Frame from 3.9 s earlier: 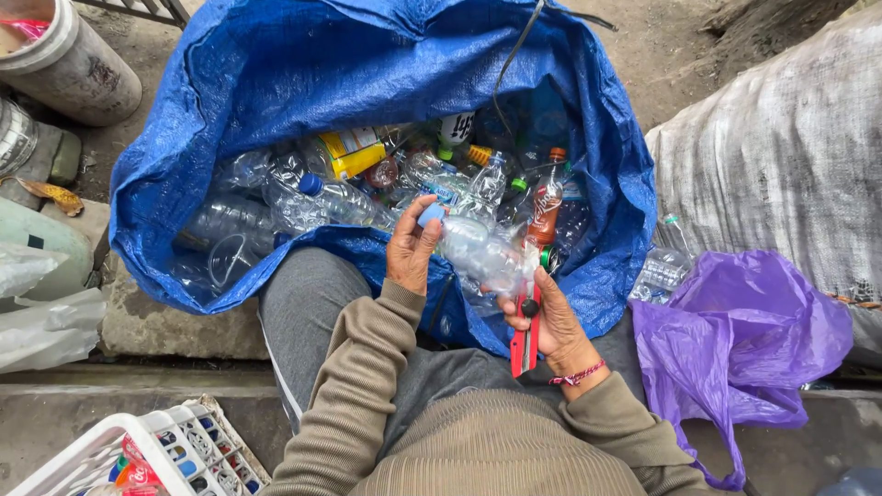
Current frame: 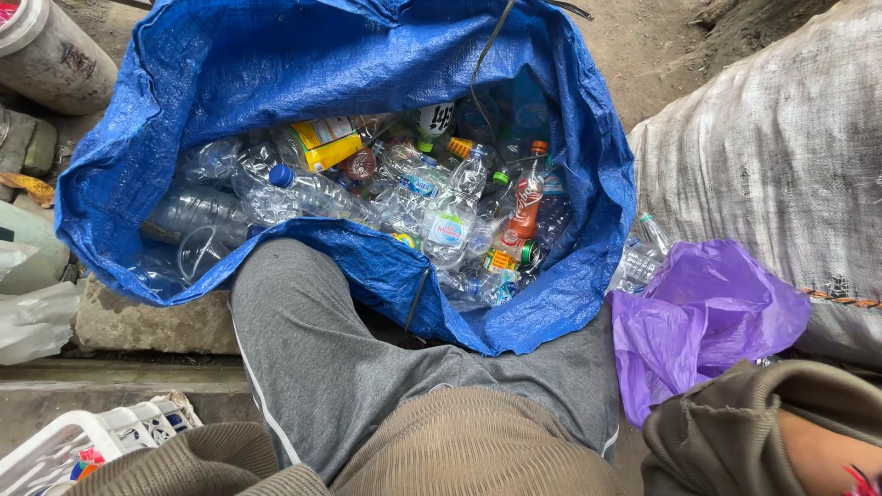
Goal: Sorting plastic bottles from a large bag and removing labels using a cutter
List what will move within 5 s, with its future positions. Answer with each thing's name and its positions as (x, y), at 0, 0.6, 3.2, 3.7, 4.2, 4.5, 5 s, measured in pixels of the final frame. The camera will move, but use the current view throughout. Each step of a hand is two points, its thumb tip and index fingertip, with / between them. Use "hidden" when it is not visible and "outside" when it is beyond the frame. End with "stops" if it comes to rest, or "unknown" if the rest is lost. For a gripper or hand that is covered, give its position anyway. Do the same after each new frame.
red utility cutter: hidden hidden hidden hidden (546, 223) (479, 277) (492, 262)
right hand: (852, 293)/outside (702, 409)/(707, 405) unknown

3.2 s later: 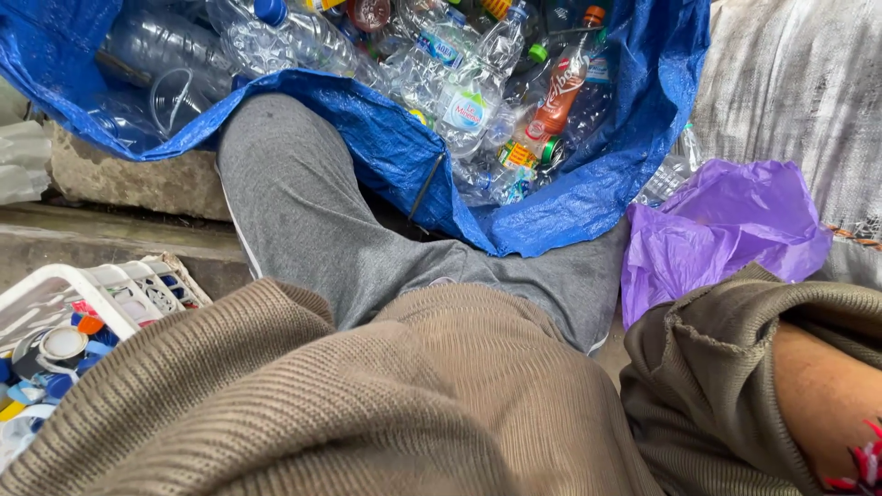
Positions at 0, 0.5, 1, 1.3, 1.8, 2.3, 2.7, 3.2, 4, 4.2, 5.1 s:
red utility cutter: hidden hidden (608, 136) (498, 192) (520, 177) (518, 197) (517, 213) (516, 233) (431, 225) (441, 209) (482, 142)
large clear Le Minerale bottle: (474, 96) (474, 96) (474, 96) (474, 96) (486, 116) (428, 101) (416, 103) (427, 117) (389, 85) (369, 77) (410, 91)
white and blue Le Minerale label: (466, 110) (466, 110) (466, 110) (466, 110) (477, 143) (437, 146) (433, 148) (445, 157) (415, 178) (575, 109) (541, 140)

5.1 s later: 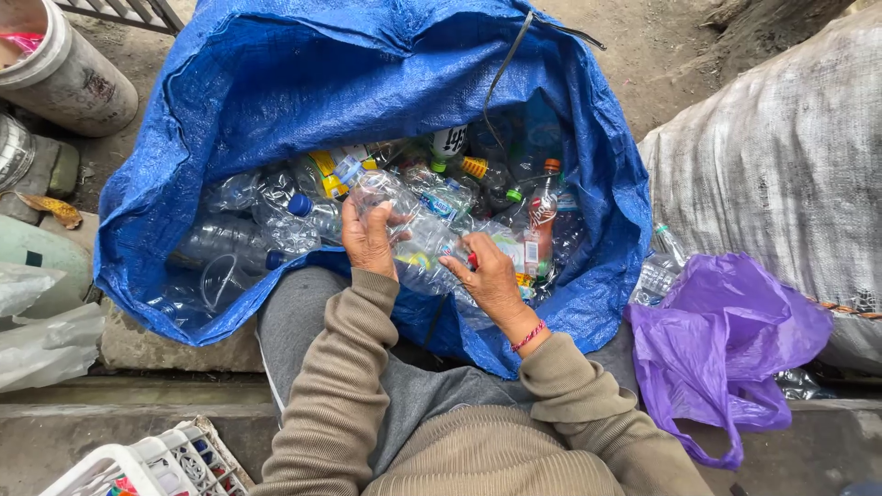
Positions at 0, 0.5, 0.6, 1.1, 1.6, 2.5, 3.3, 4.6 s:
red utility cutter: (471, 258) (475, 245) (491, 245) (855, 377) (669, 333) (815, 338) (599, 278) (439, 251)
large clear Le Minerale bottle: (408, 231) (411, 231) (411, 231) (398, 233) (391, 232) (402, 237) (722, 193) hidden
white and blue Le Minerale label: (517, 255) (680, 264) (718, 266) outside hidden hidden hidden hidden
tea bottle with orange cap: (543, 214) (543, 214) (543, 214) (543, 214) (543, 214) (543, 214) (543, 214) (427, 266)
orange tea label: (542, 225) (542, 225) (542, 225) (542, 225) (542, 225) (542, 225) (542, 225) (430, 288)
left hand: (384, 202)/(367, 189) (391, 203)/(373, 187) (386, 201)/(368, 186) (367, 205)/(352, 183) (365, 208)/(353, 189) (372, 201)/(360, 185) (447, 222)/(441, 199) (432, 213)/(426, 210)
right hand: (442, 259)/(460, 246) (463, 243)/(469, 245) (483, 240)/(486, 240) outside (661, 333)/(667, 324) (786, 336)/(789, 339) (635, 231)/(631, 224) (448, 264)/(442, 228)

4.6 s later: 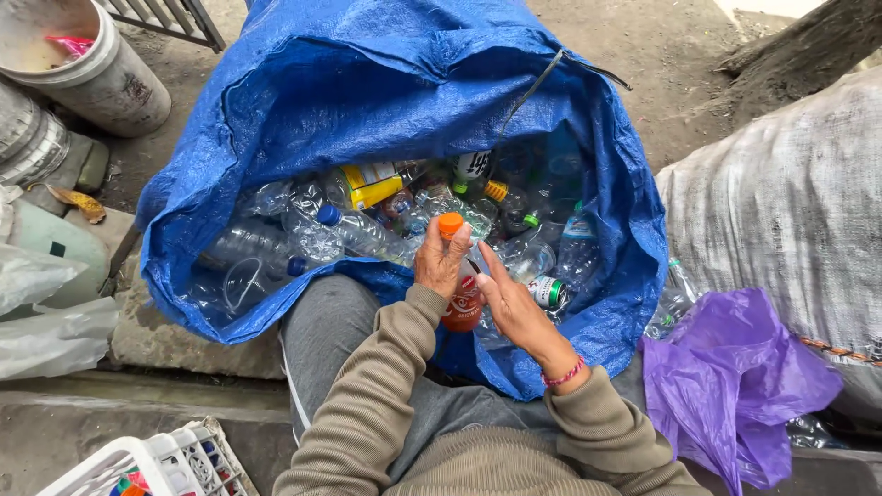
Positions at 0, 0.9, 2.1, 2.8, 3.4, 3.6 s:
red utility cutter: (474, 266) hidden hidden hidden (810, 431) (730, 405)
tea bottle with orange cap: (459, 280) (437, 265) (467, 275) (451, 252) (476, 252) (499, 266)
orange tea label: (462, 302) (449, 277) (510, 285) (834, 391) hidden hidden
left hand: (469, 229)/(461, 225) (382, 202)/(390, 206) (379, 201)/(398, 210) (379, 203)/(390, 208) (419, 213)/(417, 201) (437, 216)/(440, 207)
right hand: (483, 280)/(478, 244) (492, 310)/(491, 275) (546, 282)/(540, 271) (838, 452)/(854, 443) (780, 428)/(787, 432) (725, 357)/(720, 332)

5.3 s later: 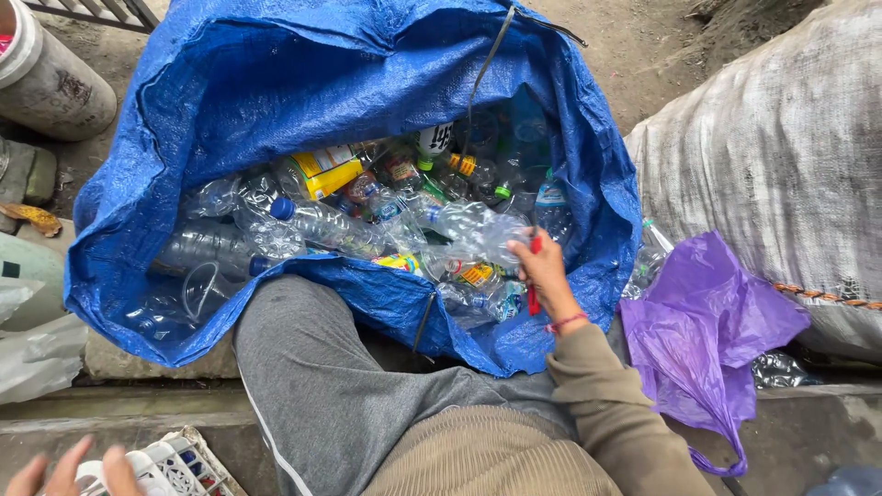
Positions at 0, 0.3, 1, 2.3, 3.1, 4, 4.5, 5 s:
red utility cutter: (533, 273) (607, 291) (434, 243) hidden hidden (576, 330) (528, 323) (498, 248)
ribbed clear plastic bottle: (480, 231) (602, 193) hidden hidden hidden hidden hidden hidden
small clear bottle with blue cap: hidden hidden (402, 232) (395, 256) (396, 229) (477, 261) (474, 266) (736, 236)
small blue label: hidden hidden (396, 220) (388, 250) (820, 288) hidden hidden hidden
left hand: (110, 460)/(80, 440) (355, 258)/(352, 241) (373, 243)/(372, 226) (379, 218)/(370, 200) (362, 219)/(345, 196) (444, 257)/(438, 227) (448, 258)/(445, 225) (436, 335)/(421, 336)
right hand: (511, 243)/(521, 232) (634, 238)/(637, 241) (415, 257)/(421, 243) (422, 259)/(413, 233) (822, 316)/(833, 306) (547, 288)/(548, 255) (506, 288)/(502, 275) (475, 253)/(482, 232)

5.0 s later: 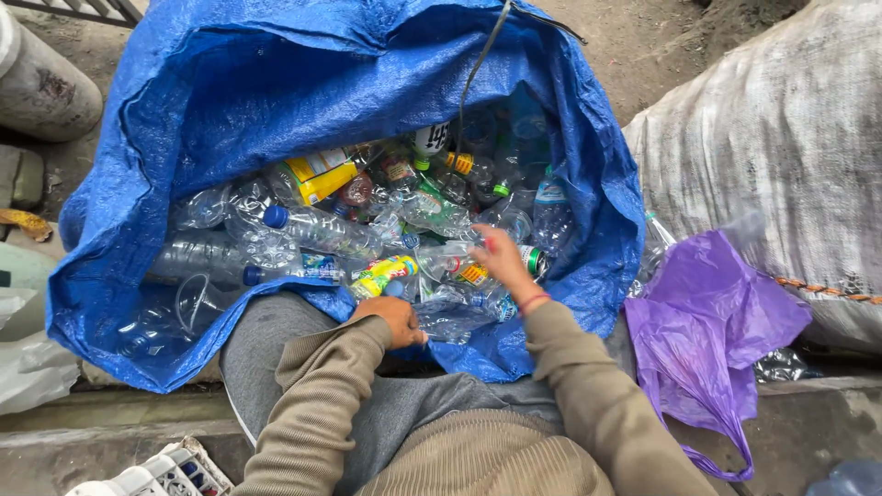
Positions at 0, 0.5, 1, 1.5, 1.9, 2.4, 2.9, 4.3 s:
red utility cutter: (489, 245) (496, 264) (500, 303) (501, 316) (499, 312) (505, 317) (484, 322) (543, 307)
clear plastic cup: (448, 259) (457, 258) (453, 264) (468, 288) (461, 267) (458, 287) (444, 279) hidden
left hand: (426, 336)/(411, 336) (425, 303)/(421, 284) (434, 288)/(432, 230) (426, 257)/(441, 225) (422, 248)/(422, 234) (437, 255)/(435, 245) (399, 235)/(406, 233) (438, 339)/(441, 325)
right hand: (465, 251)/(473, 229) (477, 268)/(478, 259) (499, 242)/(485, 241) (468, 279)/(482, 264) (501, 265)/(483, 266) (475, 321)/(465, 288) (453, 316)/(448, 314) (498, 292)/(490, 290)

